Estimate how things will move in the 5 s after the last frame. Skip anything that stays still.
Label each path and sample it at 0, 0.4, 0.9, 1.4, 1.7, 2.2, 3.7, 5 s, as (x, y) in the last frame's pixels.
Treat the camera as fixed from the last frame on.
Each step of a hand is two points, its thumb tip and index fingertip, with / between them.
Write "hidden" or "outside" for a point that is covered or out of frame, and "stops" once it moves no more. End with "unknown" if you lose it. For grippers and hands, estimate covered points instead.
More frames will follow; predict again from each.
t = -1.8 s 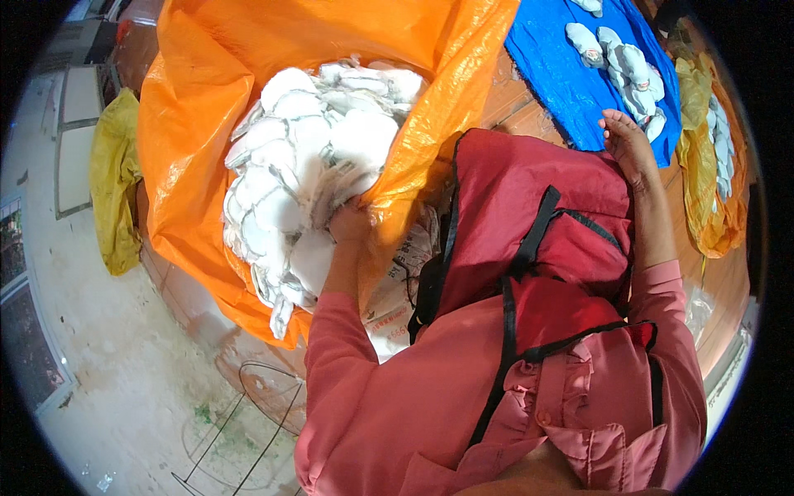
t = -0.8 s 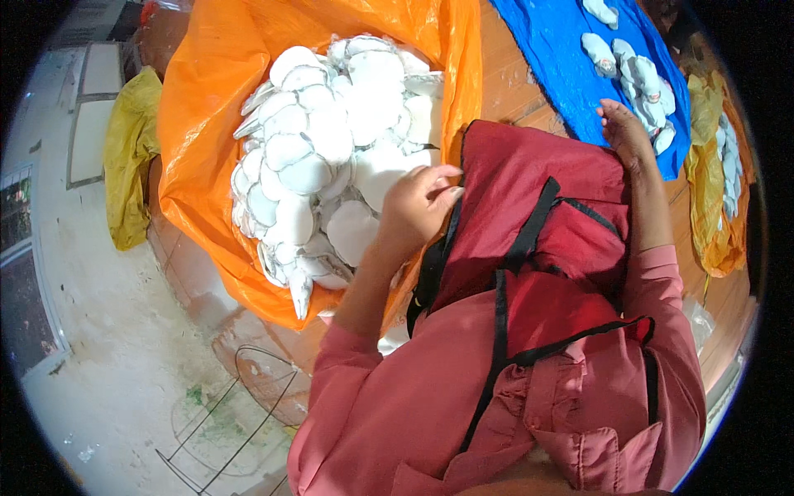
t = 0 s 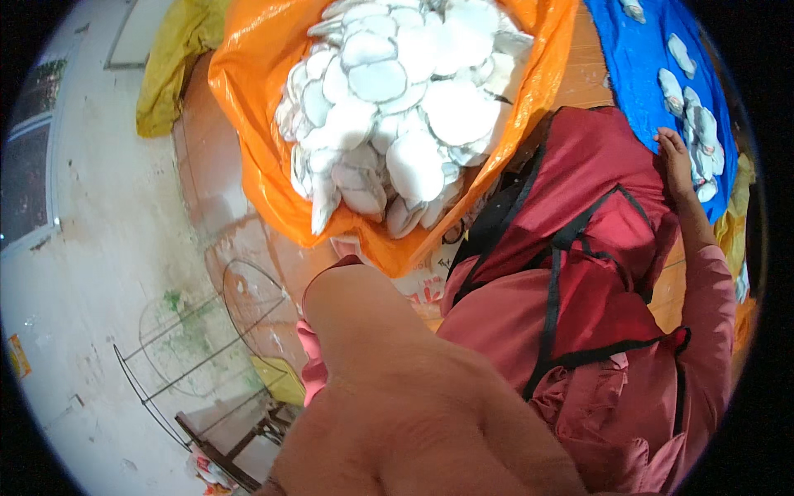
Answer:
white sewn plush toy shell: (458, 112) (458, 112) (458, 112) (458, 112) (458, 112) (458, 112) (540, 46) (615, 115)
left hand: outside (214, 395)/(171, 331) (243, 492)/(155, 462) unknown
right hand: (662, 134)/(658, 129) (648, 147)/(644, 143) (646, 148)/(641, 145) (645, 169)/(641, 163) (652, 188)/(649, 184) (656, 175)/(651, 180) (629, 119)/(616, 96) (635, 125)/(618, 103)

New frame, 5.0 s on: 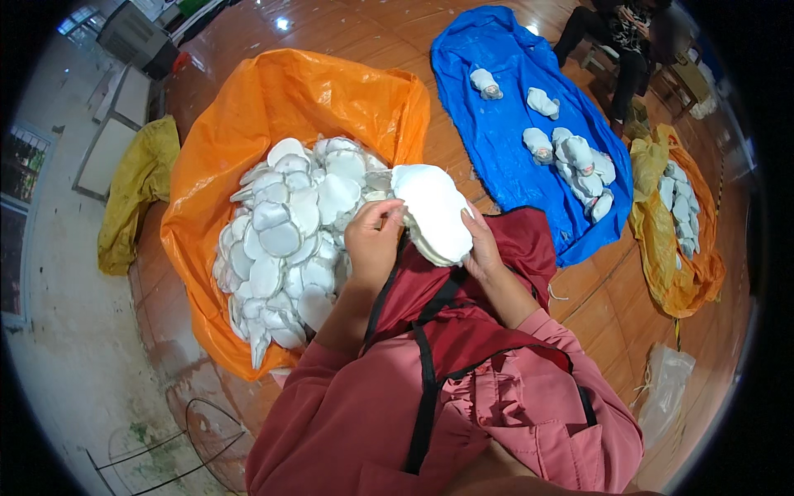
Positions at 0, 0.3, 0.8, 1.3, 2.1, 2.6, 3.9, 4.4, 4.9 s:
white sewn plush toy shell: (433, 213) (460, 199) (445, 222) (445, 242) (443, 249) (449, 255) (428, 238) stops
left hand: (401, 209)/(395, 201) (389, 204)/(384, 196) (417, 191)/(409, 179) (421, 226)/(418, 222) (412, 258)/(408, 244) (401, 280)/(414, 254) (419, 260)/(405, 243) stops
right hand: (464, 209)/(452, 198) (453, 226)/(443, 227) (429, 245)/(429, 260) (437, 241)/(424, 249) (441, 237)/(422, 240) (451, 236)/(427, 237) (463, 237)/(456, 227) (441, 252)/(433, 239) (442, 248)/(441, 241)

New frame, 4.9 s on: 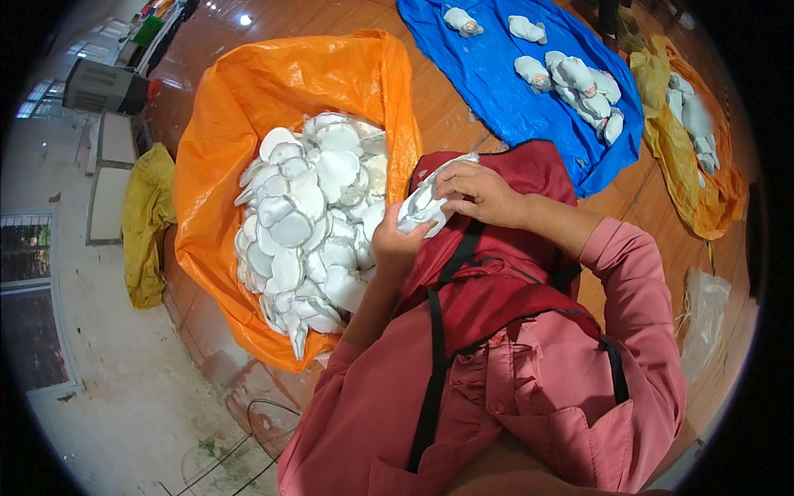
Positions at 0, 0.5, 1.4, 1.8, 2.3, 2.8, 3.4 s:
white sewn plush toy shell: (429, 198) (430, 198) (447, 190) (454, 210) (468, 208) (478, 231) (482, 238)
left hand: (430, 222)/(411, 204) (432, 219)/(411, 199) (445, 216)/(420, 190) (434, 206)/(424, 169) (435, 194)/(431, 178) (464, 224)/(450, 183) (476, 243)/(465, 184)
right hand: (448, 205)/(445, 199) (448, 210)/(444, 193) (464, 213)/(464, 205) (462, 182)/(460, 189) (452, 173)/(440, 178) (462, 205)/(445, 198) (464, 205)/(456, 204)

